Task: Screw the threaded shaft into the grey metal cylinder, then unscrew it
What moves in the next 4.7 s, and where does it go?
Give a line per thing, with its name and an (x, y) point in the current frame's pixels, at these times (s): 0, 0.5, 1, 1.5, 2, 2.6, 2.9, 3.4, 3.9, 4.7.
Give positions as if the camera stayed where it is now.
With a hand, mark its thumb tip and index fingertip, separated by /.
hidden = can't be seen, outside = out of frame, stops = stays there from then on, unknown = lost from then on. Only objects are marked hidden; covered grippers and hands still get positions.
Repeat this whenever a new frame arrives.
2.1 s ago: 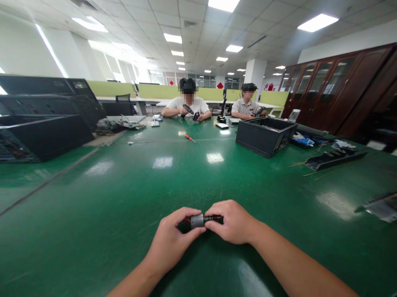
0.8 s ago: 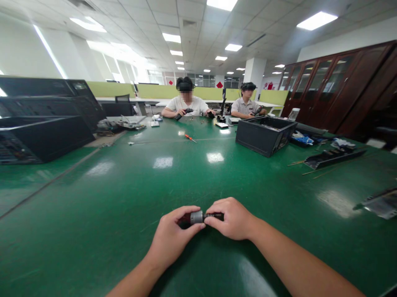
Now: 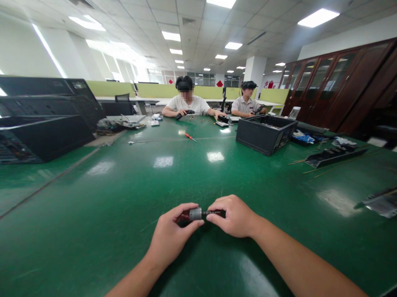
grey metal cylinder with threaded shaft: (198, 214) (197, 214) (197, 213) (196, 211) (195, 210) (194, 209) (194, 208) (194, 210) (193, 209) (131, 211)
left hand: (201, 220)/(198, 208) (200, 219)/(198, 207) (200, 219)/(197, 207) (199, 218)/(196, 206) (198, 217)/(194, 204) (196, 215)/(193, 202) (196, 215)/(193, 201) (196, 216)/(193, 203) (195, 216)/(191, 204) (130, 211)/(132, 224)
right hand: (208, 217)/(208, 219) (208, 217)/(209, 218) (209, 216)/(209, 217) (211, 214)/(210, 216) (212, 213)/(211, 214) (212, 212)/(211, 213) (212, 212)/(211, 213) (214, 213)/(213, 213) (215, 213)/(213, 213) (216, 195)/(226, 211)

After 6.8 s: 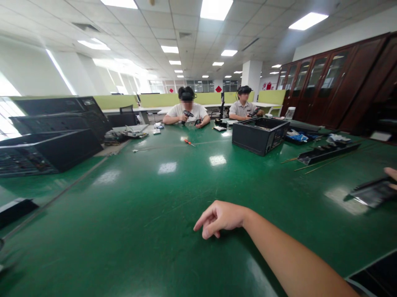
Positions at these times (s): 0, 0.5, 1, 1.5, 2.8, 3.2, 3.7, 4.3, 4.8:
grey metal cylinder with threaded shaft: hidden hidden (149, 221) (193, 217) (193, 217) (193, 216) stops
right hand: (204, 241)/(194, 233) (203, 242)/(193, 232) (200, 230)/(194, 214) (206, 218)/(198, 207) (200, 220)/(200, 218) (200, 219)/(200, 217) stops

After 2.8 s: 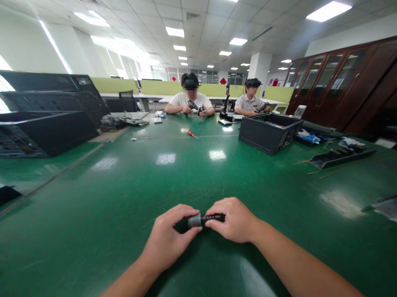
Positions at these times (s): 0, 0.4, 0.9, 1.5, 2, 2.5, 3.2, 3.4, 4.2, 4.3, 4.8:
grey metal cylinder with threaded shaft: (198, 220) (198, 219) (198, 219) (198, 218) (196, 217) (195, 216) (194, 215) (194, 214) stops
left hand: (198, 224)/(199, 215) (197, 224)/(198, 215) (198, 222)/(199, 213) (197, 222)/(199, 213) (195, 221)/(197, 212) (194, 221)/(195, 211) (193, 219)/(194, 210) (193, 219)/(194, 209) stops
right hand: (207, 224)/(206, 222) (207, 223)/(206, 221) (207, 222)/(206, 220) (208, 221)/(206, 219) (208, 220)/(207, 219) (209, 218)/(207, 217) (210, 216)/(209, 216) (211, 216)/(209, 216) (212, 215)/(210, 214) stops

